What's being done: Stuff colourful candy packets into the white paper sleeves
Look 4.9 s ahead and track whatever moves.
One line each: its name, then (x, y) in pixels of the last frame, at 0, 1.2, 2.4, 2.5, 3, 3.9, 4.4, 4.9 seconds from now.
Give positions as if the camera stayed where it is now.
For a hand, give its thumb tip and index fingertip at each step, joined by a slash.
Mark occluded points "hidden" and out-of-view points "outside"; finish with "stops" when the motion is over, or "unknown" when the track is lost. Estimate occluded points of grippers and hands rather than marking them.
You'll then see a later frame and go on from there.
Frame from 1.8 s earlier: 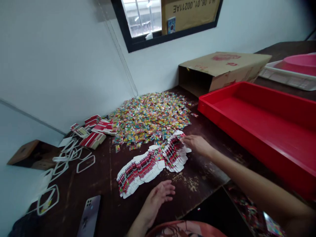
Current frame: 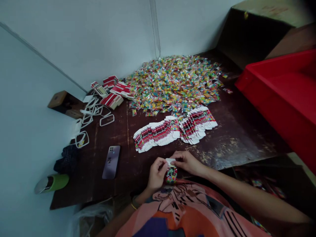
printed paper sleeve: (171, 172) (171, 173) (160, 150) (162, 151) (166, 157) (165, 154) (167, 159) (235, 177)
left hand: (168, 164)/(168, 163) (169, 173)/(169, 157) (163, 151)/(163, 144) (166, 154)/(165, 144) (169, 159)/(168, 149) (164, 156)/(166, 154) (166, 158)/(169, 152) (173, 154)/(178, 148)
right hand: (170, 166)/(170, 166) (175, 170)/(167, 172) (162, 138)/(162, 137) (161, 138)/(163, 136) (160, 143)/(164, 144) (166, 157)/(163, 154) (167, 151)/(164, 152) (225, 167)/(223, 169)

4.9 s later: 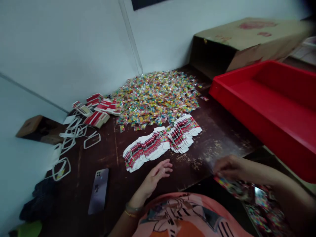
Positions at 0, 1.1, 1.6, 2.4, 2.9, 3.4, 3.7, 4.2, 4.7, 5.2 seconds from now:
printed paper sleeve: (195, 124) (194, 124) (166, 163) (165, 182) (165, 192) (161, 195) (153, 195) (144, 180) (153, 175) (157, 178)
colourful candy packet: hidden hidden hidden hidden hidden hidden hidden (156, 123) (152, 162) (156, 171)
left hand: (165, 169)/(170, 161) (175, 173)/(178, 169) (168, 168)/(168, 161) (166, 175)/(160, 169) (162, 183)/(161, 171) (162, 195)/(161, 173) (154, 190)/(155, 181) (147, 183)/(150, 176) (158, 179)/(157, 170) (161, 179)/(163, 175)
right hand: (214, 174)/(213, 176) (195, 130)/(190, 124) (171, 173)/(166, 170) (167, 177)/(168, 168) (163, 182)/(167, 185) (165, 195)/(156, 194) (159, 133)/(156, 131) (159, 126)/(154, 125) (157, 165)/(153, 170) (156, 168)/(153, 161)

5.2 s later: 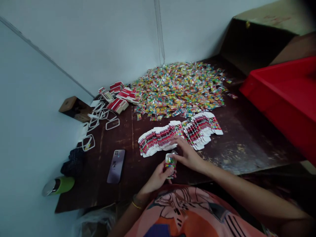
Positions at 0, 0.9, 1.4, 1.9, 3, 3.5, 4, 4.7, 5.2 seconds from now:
printed paper sleeve: (171, 166) (171, 167) (182, 171) hidden hidden hidden hidden hidden hidden
printed paper sleeve: (216, 124) (216, 124) (216, 124) (216, 123) (181, 168) (182, 178) (178, 179) (180, 178) (164, 181)
left hand: (174, 167)/(175, 165) (172, 162)/(176, 160) (182, 167)/(185, 161) (191, 162)/(193, 160) (190, 168)/(183, 169) (182, 175)/(181, 176) (177, 173)/(178, 160) (181, 175)/(177, 159) (161, 185)/(167, 176)
right hand: (171, 156)/(168, 149) (174, 164)/(171, 167) (185, 164)/(178, 160) (221, 134)/(218, 127) (186, 161)/(185, 158) (185, 172)/(183, 171) (176, 169)/(173, 168) (183, 172)/(177, 172) (213, 107)/(208, 102)

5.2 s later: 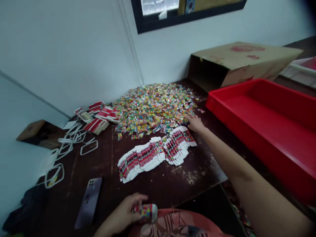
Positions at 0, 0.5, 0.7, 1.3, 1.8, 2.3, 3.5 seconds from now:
printed paper sleeve: (146, 212) (157, 179) (159, 180) (153, 188) (158, 190) hidden hidden
printed paper sleeve: (190, 137) (190, 137) (190, 137) (190, 137) (190, 137) (190, 137) (162, 196)
colourful candy packet: (189, 118) (164, 164) (160, 168) hidden hidden hidden hidden
left hand: (142, 219)/(149, 205) (161, 181)/(158, 168) (165, 183)/(162, 168) (155, 183)/(160, 179) (157, 180)/(162, 174) (172, 184)/(176, 179) (171, 202)/(170, 196)
right hand: (187, 124)/(182, 119) (169, 154)/(170, 156) (161, 163)/(162, 164) (153, 186)/(150, 183) (159, 180)/(153, 175) (199, 136)/(195, 134) (165, 191)/(166, 189)

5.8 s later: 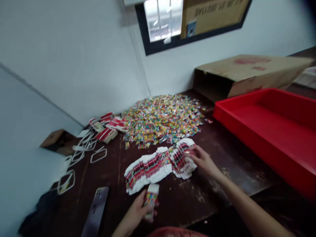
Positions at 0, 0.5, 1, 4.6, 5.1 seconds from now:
printed paper sleeve: (151, 203) (165, 190) (173, 199) hidden hidden
printed paper sleeve: (199, 152) (199, 152) (199, 152) hidden (169, 208)
left hand: (156, 202)/(156, 194) (169, 193)/(168, 184) (174, 194)/(173, 187) unknown
right hand: (188, 155)/(189, 154) (165, 187)/(164, 191) (174, 197)/(171, 193) (166, 207)/(166, 205) (173, 204)/(170, 204)

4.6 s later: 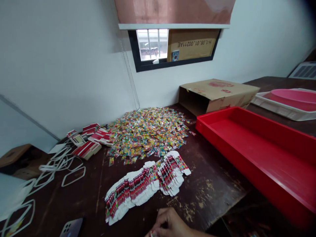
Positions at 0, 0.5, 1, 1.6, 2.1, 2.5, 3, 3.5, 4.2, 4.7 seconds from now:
printed paper sleeve: hidden (157, 236) (155, 227) (153, 218) (150, 224) (151, 220) (154, 227) hidden hidden hidden
printed paper sleeve: (183, 165) (183, 165) (183, 165) (183, 165) (183, 165) (183, 165) (183, 165) (184, 164) (161, 236) (155, 231)
colourful candy packet: hidden hidden (184, 146) (154, 202) hidden hidden hidden hidden hidden hidden
right hand: (153, 236)/(152, 234) (160, 230)/(157, 231) (181, 150)/(180, 149) (157, 202)/(157, 202) (154, 213)/(151, 206) (153, 209)/(149, 210) (157, 213)/(151, 210) (193, 182)/(188, 175) (162, 217)/(160, 210) (161, 216)/(156, 210)

